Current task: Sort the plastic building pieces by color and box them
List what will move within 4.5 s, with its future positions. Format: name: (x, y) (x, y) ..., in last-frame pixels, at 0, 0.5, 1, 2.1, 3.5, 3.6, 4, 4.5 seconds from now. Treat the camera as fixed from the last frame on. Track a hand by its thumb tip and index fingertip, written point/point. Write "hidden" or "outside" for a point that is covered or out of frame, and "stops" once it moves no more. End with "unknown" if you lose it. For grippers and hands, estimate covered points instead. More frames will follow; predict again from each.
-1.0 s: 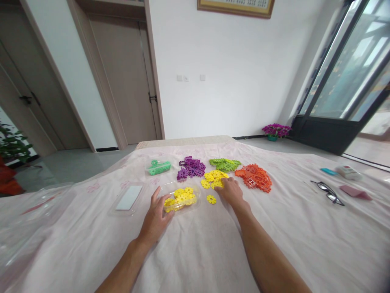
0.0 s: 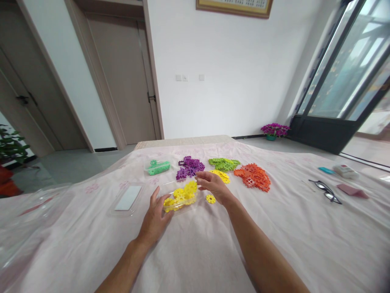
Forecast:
yellow flower-shaped piece: (211, 199) (210, 199) (204, 184) hidden hidden hidden hidden hidden
right hand: (198, 181)/(197, 176) (212, 205)/(210, 196) (205, 188)/(205, 183) (202, 181)/(202, 178) (219, 180)/(223, 174) (219, 180)/(221, 174) (224, 175)/(223, 176) (224, 174)/(223, 176)

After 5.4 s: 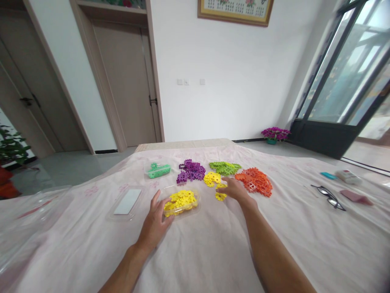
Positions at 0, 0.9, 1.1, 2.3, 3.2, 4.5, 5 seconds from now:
handful of yellow pieces: (221, 193) (219, 193) (218, 193) (208, 183) hidden hidden hidden
handful of yellow pieces: hidden hidden hidden hidden (212, 179) (207, 185) (208, 186)
left hand: (169, 215)/(172, 200) (169, 214)/(171, 200) (169, 214)/(171, 200) (170, 214)/(172, 200) (165, 207)/(163, 210) (168, 207)/(169, 207) (168, 208)/(169, 202)
right hand: (218, 190)/(221, 179) (219, 198)/(219, 187) (219, 198)/(220, 190) (205, 187)/(207, 181) (223, 183)/(219, 178) (204, 187)/(204, 182) (206, 189)/(209, 186)

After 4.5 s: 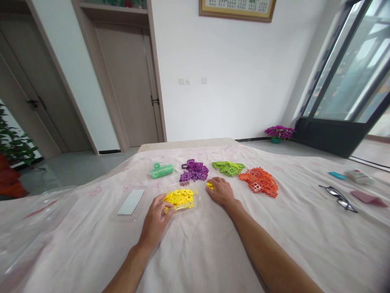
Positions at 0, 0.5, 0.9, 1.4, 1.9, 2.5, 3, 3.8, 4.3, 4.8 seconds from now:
handful of yellow pieces: (210, 186) (211, 186) (212, 186) (196, 187) hidden hidden hidden hidden hidden hidden
handful of yellow pieces: hidden hidden hidden (221, 185) (215, 187) (215, 186) (210, 185) (212, 186) (209, 187) (208, 189)
right hand: (207, 187)/(207, 182) (209, 190)/(212, 186) (211, 188)/(213, 186) (192, 191)/(195, 189) (220, 186)/(217, 180) (220, 188)/(221, 184) (206, 182)/(208, 182) (212, 185)/(212, 178) (207, 192)/(207, 187) (208, 192)/(210, 184)

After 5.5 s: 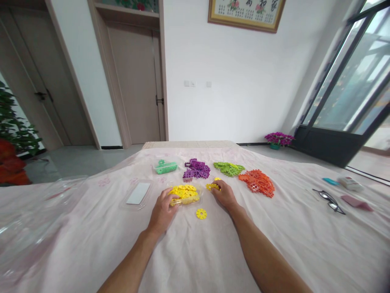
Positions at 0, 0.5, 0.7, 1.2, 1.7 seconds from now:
handful of yellow pieces: (212, 186) (205, 179) (197, 185) hidden hidden
right hand: (215, 189)/(212, 187) (206, 182)/(205, 179) (202, 181)/(201, 176) (217, 190)/(221, 177) (216, 185)/(215, 184)

